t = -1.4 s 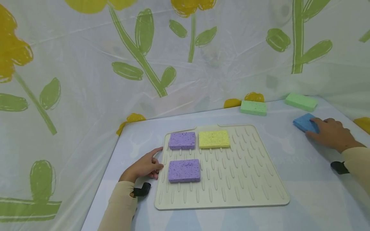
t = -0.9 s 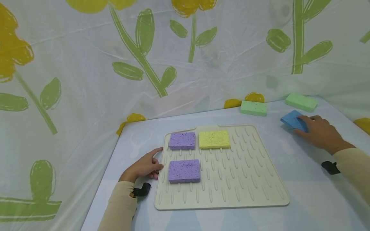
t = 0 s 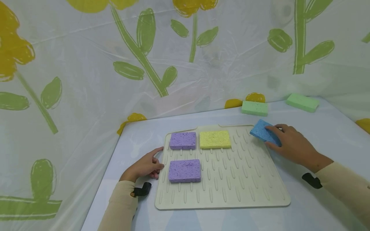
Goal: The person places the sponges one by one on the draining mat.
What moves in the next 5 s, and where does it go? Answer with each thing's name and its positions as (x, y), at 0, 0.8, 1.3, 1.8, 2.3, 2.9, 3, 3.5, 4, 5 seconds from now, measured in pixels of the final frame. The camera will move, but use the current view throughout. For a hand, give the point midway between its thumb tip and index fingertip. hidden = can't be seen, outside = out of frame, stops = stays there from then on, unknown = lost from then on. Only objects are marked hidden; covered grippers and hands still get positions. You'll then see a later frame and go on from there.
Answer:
blue sponge: (266, 133) (247, 144) (235, 153) (224, 160) (220, 166) (221, 170) stops
right hand: (267, 136) (246, 148) (232, 157) (221, 164) (216, 172) (219, 175) (219, 176) unknown

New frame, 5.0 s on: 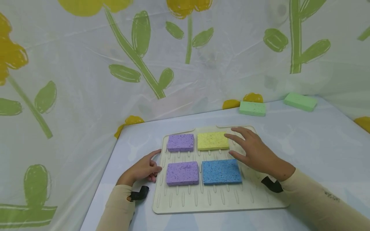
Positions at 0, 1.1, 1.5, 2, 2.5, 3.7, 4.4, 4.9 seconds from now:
right hand: (227, 145) (256, 118) (260, 115) (259, 113) (254, 111) (254, 110) (254, 112) (254, 115)

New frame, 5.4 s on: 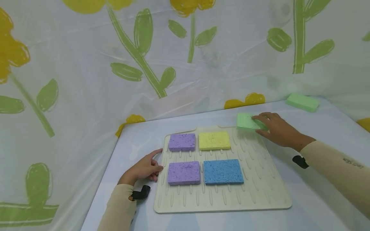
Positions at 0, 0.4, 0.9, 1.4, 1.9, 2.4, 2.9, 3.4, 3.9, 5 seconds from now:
green sponge: (251, 123) (249, 131) (246, 137) stops
right hand: (254, 126) (253, 134) (249, 139) (248, 140) (247, 138) (263, 125) (283, 116) (296, 109) (300, 103) (307, 110)

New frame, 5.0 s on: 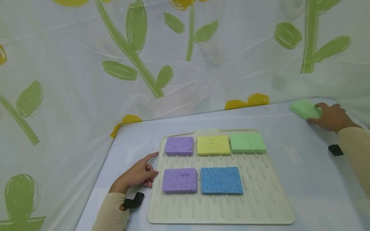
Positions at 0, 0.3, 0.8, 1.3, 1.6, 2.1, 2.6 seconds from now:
green sponge: (307, 110) (308, 115) (309, 122) (297, 131) (292, 136) (270, 161) (263, 174)
right hand: (316, 113) (317, 118) (314, 123) (301, 134) (293, 139) (276, 164) (266, 175)

